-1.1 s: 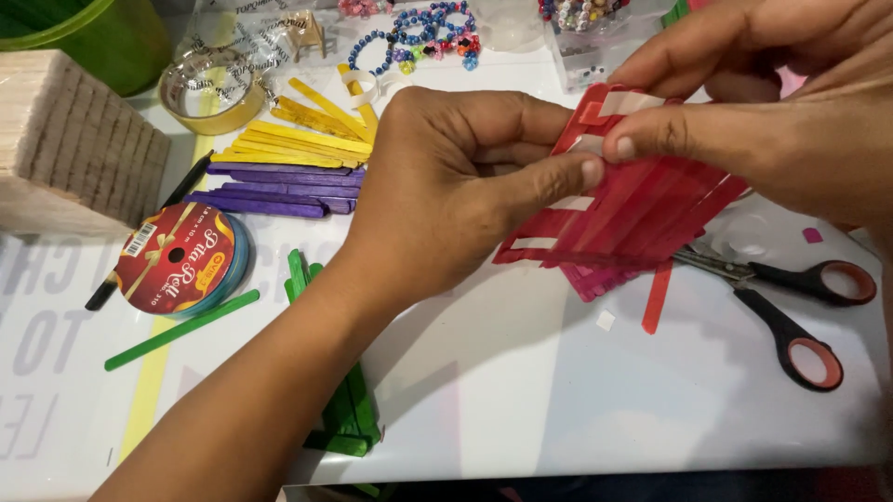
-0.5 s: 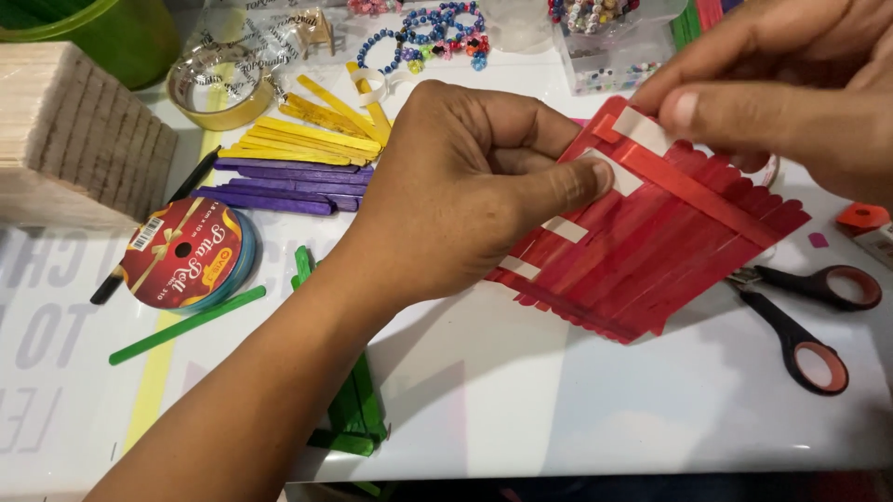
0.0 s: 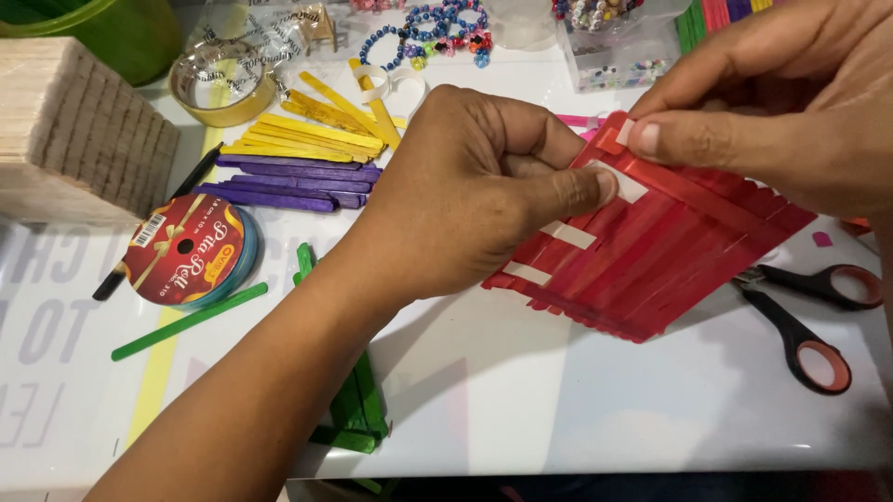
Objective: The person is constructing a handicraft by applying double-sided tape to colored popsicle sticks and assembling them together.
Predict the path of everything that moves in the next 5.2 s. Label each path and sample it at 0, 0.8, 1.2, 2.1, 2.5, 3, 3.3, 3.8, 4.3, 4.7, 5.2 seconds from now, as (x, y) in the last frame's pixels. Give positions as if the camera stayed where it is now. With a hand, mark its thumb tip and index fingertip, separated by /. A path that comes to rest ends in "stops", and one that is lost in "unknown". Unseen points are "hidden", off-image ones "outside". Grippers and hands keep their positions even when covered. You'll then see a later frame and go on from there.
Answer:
red popsicle stick panel with tape strips: (645, 230) (642, 245) (639, 260) (630, 186) (622, 161) (635, 163) (656, 116) (640, 92) (625, 83) (673, 109) (715, 237)
left hand: (611, 182)/(605, 201) (612, 196)/(599, 229) (609, 208)/(581, 239) (576, 132)/(599, 116) (560, 104)/(571, 112) (595, 149)/(603, 110) (634, 157)/(638, 93) (598, 148)/(619, 85) (566, 137)/(595, 80) (628, 254)/(626, 82) (643, 345)/(610, 228)
right hand: (625, 132)/(628, 114) (628, 116)/(627, 126) (635, 138)/(638, 152) (634, 119)/(629, 91) (629, 88)/(619, 60) (630, 75)/(626, 52) (666, 91)/(669, 35) (660, 106)/(654, 80) (661, 75)/(631, 90) (735, 98)/(703, 80) (759, 160)/(733, 195)

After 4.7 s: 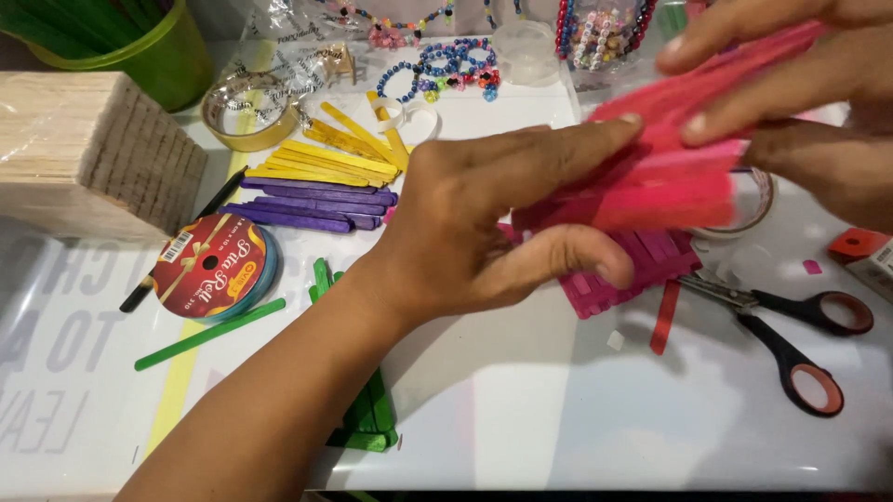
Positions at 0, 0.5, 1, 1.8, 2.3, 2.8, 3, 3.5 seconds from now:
red popsicle stick panel with tape strips: (663, 146) (701, 259) (669, 229) (535, 80) (586, 60) (613, 35) (608, 40) (623, 113)
left hand: (624, 273)/(619, 126) (637, 354)/(608, 250) (657, 301)/(596, 213) (544, 89)/(489, 79) (589, 195)/(527, 25) (574, 145)/(569, 81) (557, 146)/(596, 113) (570, 164)/(598, 121)
right hand: (719, 137)/(691, 121) (740, 192)/(718, 222) (681, 172)/(653, 133) (584, 171)/(591, 171) (624, 122)/(626, 143) (638, 106)/(636, 130) (629, 114)/(639, 142) (612, 164)/(653, 90)

